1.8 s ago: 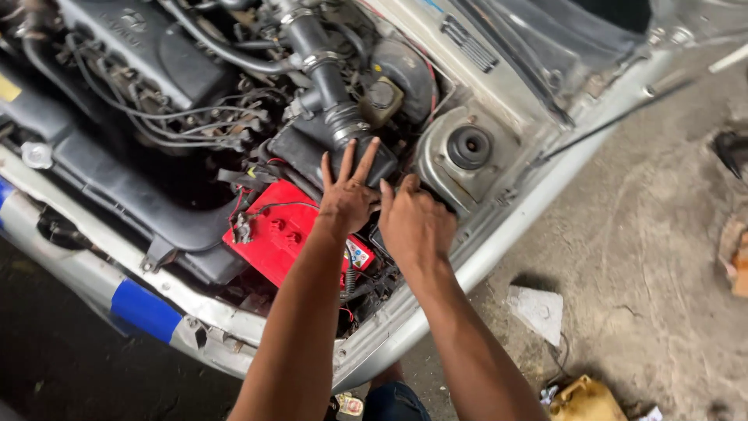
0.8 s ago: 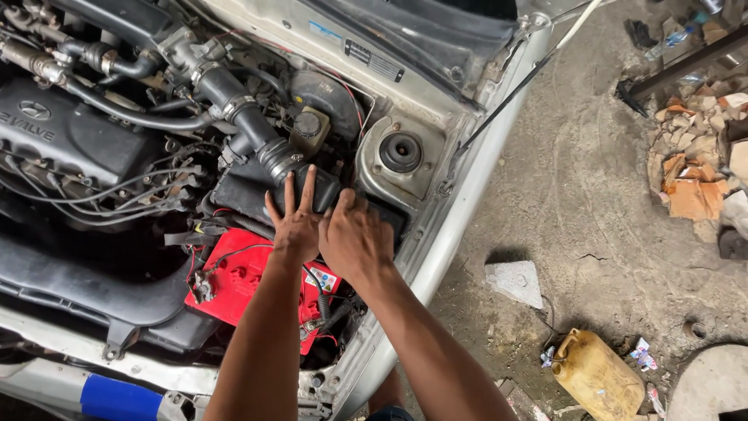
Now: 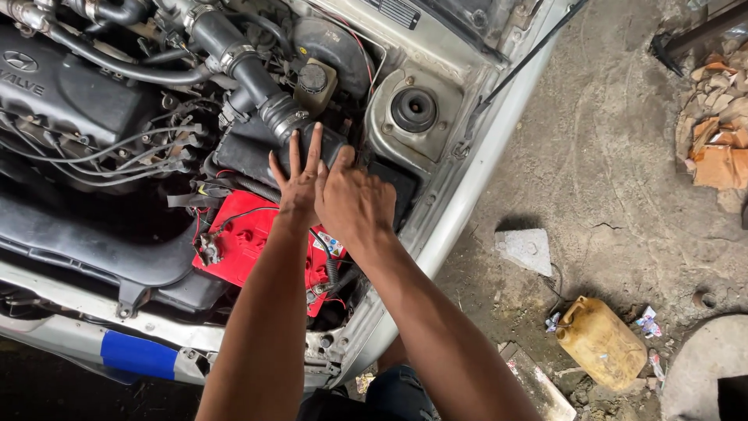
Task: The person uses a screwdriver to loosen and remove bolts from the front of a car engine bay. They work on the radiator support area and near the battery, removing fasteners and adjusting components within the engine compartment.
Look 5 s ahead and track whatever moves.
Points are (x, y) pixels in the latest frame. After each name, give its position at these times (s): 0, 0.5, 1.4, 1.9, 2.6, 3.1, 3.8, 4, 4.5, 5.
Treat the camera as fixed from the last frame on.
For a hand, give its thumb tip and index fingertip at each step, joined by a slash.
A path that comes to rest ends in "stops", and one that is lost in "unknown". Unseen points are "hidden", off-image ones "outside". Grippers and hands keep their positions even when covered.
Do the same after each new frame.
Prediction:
left hand: (323, 169)/(336, 140) (331, 176)/(342, 148) (336, 175)/(341, 159) (334, 183)/(337, 172) (333, 169)/(333, 175) (329, 185)/(331, 179) (331, 183)/(331, 181) (334, 180)/(341, 169) (336, 173)/(342, 164) (337, 196)/(342, 180)
right hand: (324, 171)/(344, 165) (326, 175)/(345, 162) (343, 170)/(356, 172) (335, 165)/(358, 173) (334, 165)/(353, 173) (334, 164)/(358, 173) (331, 169)/(355, 175) (337, 174)/(353, 164) (327, 167)/(348, 170) (340, 163)/(362, 180)

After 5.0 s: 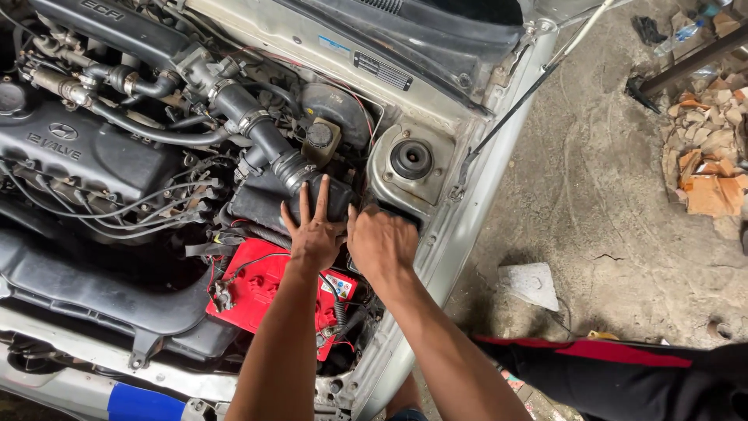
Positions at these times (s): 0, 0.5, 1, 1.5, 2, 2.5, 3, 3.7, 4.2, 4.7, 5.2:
green-handled screwdriver: hidden hidden hidden hidden hidden (323, 291) outside outside outside (65, 329) (223, 201)
left hand: (345, 240)/(349, 225) (346, 236)/(351, 221) (347, 227)/(348, 224) (341, 226)/(342, 227) (344, 242)/(351, 228) (309, 282)/(320, 265) outside/(196, 392) outside/(181, 404) (106, 339)/(126, 318) (203, 245)/(218, 220) (292, 182)/(286, 137)
right hand: (349, 213)/(368, 226) (344, 220)/(370, 216) (341, 222)/(362, 209) (337, 221)/(358, 216) (345, 219)/(370, 225) (289, 316)/(303, 301) outside outside outside (39, 336)/(76, 306) (210, 211)/(236, 196)

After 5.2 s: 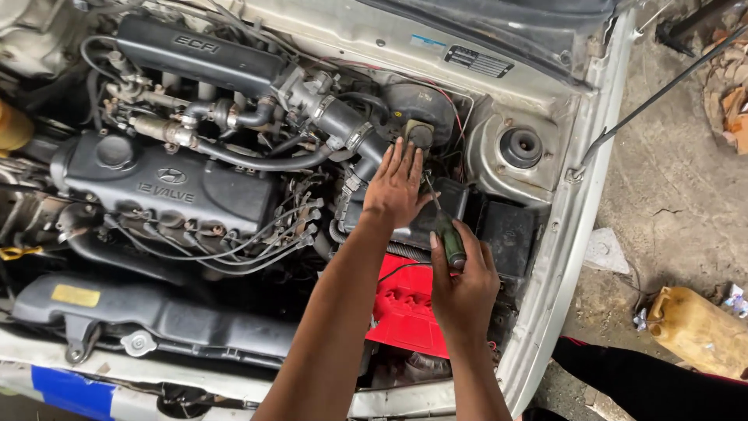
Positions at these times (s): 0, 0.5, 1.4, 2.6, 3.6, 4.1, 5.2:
green-handled screwdriver: (445, 229) (421, 217) (418, 197) (424, 194) (427, 203) (424, 207) (425, 211)
left hand: (435, 193)/(419, 148) (433, 185)/(436, 159) (430, 172)/(425, 169) (433, 174)/(423, 167) (433, 176)/(421, 171) (432, 174)/(422, 169) (428, 179)/(426, 164)
right hand: (437, 242)/(454, 222) (409, 226)/(426, 215) (397, 210)/(426, 192) (422, 204)/(438, 228) (411, 205)/(433, 230) (407, 221)/(434, 226) (410, 238)/(436, 226)

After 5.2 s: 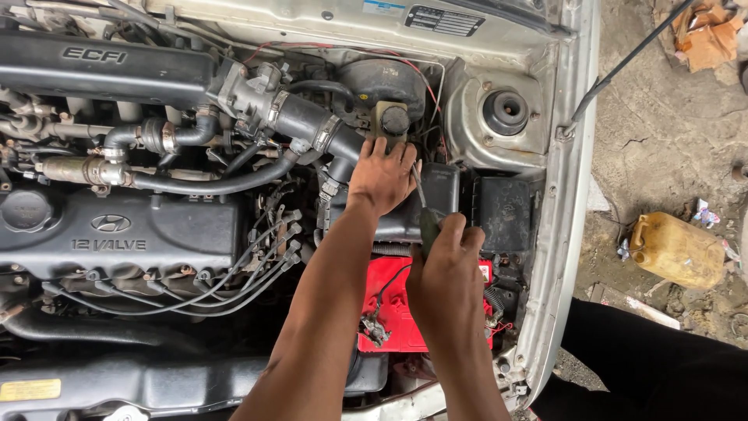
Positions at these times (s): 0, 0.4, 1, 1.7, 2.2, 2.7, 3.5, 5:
green-handled screwdriver: (425, 215) (426, 218) (416, 210) (425, 216) (427, 216) (419, 213) (244, 283) (187, 273)
left hand: (414, 168)/(409, 151) (413, 170)/(407, 150) (412, 169)/(410, 143) (418, 172)/(418, 130) (416, 169)/(418, 135) (411, 171)/(416, 137) (252, 274)/(249, 224) (225, 254)/(239, 226)
right hand: (414, 250)/(442, 231) (414, 257)/(442, 230) (421, 223)/(418, 255) (392, 237)/(442, 229) (399, 234)/(448, 225) (417, 228)/(422, 263) (222, 288)/(250, 281) (159, 263)/(193, 268)

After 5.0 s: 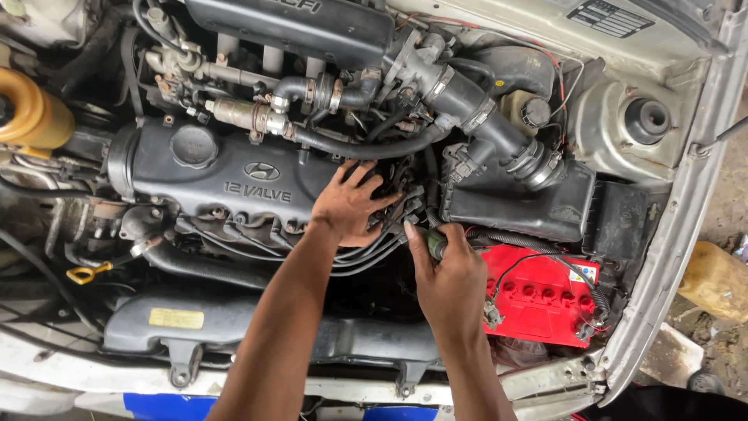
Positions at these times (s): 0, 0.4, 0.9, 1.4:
green-handled screwdriver: (429, 240) (425, 187) (414, 199) (413, 199)
left hand: (378, 224)/(395, 199) (380, 218)/(385, 208) (381, 216)/(383, 210) (384, 221)/(390, 209)
right hand: (405, 226)/(428, 235) (413, 190)/(427, 193) (401, 204)/(429, 211) (393, 210)/(416, 220)

